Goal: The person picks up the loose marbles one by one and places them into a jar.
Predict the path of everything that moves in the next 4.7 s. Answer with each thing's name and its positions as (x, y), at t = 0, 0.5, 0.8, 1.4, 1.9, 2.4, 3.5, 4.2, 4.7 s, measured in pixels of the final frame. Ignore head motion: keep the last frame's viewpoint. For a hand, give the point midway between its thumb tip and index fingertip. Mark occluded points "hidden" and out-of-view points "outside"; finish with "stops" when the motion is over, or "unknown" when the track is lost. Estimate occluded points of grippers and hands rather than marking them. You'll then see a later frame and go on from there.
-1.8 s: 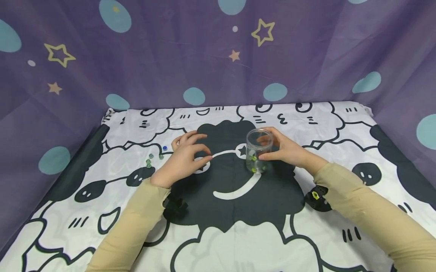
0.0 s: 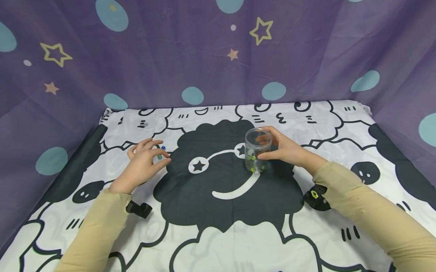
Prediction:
left hand: (164, 160) (157, 160) (156, 160) (155, 159) (154, 160) (154, 160) (154, 159) (154, 156) (155, 153)

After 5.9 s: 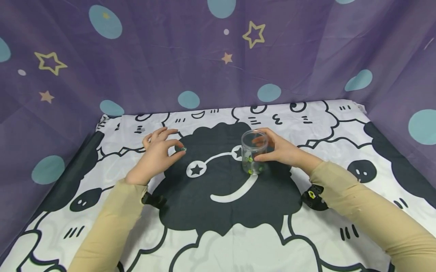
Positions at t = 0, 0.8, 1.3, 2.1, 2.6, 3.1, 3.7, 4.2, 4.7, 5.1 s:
teal glass marble: (185, 150) (208, 141) (229, 139) (250, 137) hidden hidden hidden hidden hidden hidden
left hand: (179, 152) (204, 145) (224, 142) (244, 140) (244, 141) (237, 141) (230, 147) (219, 153) (210, 157) (196, 158)

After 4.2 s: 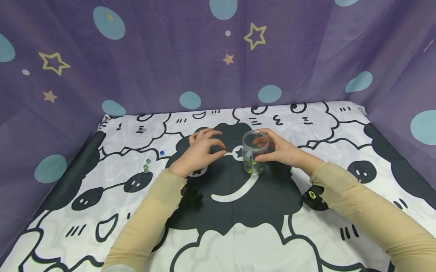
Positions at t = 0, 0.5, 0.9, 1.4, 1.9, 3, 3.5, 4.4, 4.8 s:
left hand: (221, 153) (211, 157) (197, 158) (182, 156) (168, 156) (156, 153) stops

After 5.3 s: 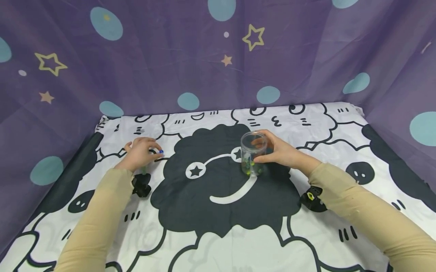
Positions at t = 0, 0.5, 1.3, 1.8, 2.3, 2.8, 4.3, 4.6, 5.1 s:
blue glass marble: (161, 152) (167, 149) (181, 149) (192, 150) (204, 150) (215, 147) (245, 137) hidden hidden
left hand: (157, 154) (163, 152) (176, 151) (187, 152) (199, 153) (210, 150) (241, 140) (240, 141) (233, 147)

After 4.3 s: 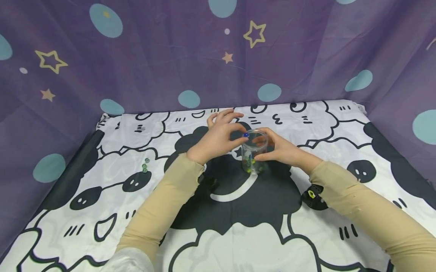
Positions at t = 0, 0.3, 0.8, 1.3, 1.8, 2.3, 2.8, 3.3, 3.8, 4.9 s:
left hand: (241, 138) (240, 139) (234, 145) (225, 152) (215, 155) (203, 158) (189, 159) (168, 159) (150, 160) (138, 173)

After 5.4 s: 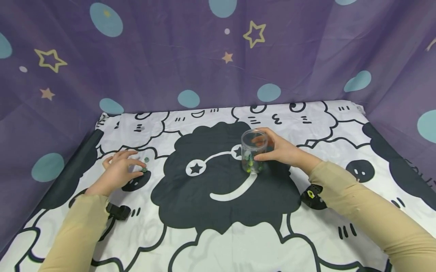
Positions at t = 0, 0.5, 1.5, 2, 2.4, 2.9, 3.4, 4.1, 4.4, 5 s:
green glass marble: (144, 170) (143, 171) (140, 172) (141, 170) (146, 170) (156, 169) (169, 165) (185, 160) (195, 155) (210, 149)
left hand: (139, 172) (138, 174) (136, 176) (137, 175) (141, 173) (151, 172) (163, 168) (179, 162) (189, 158) (205, 152)

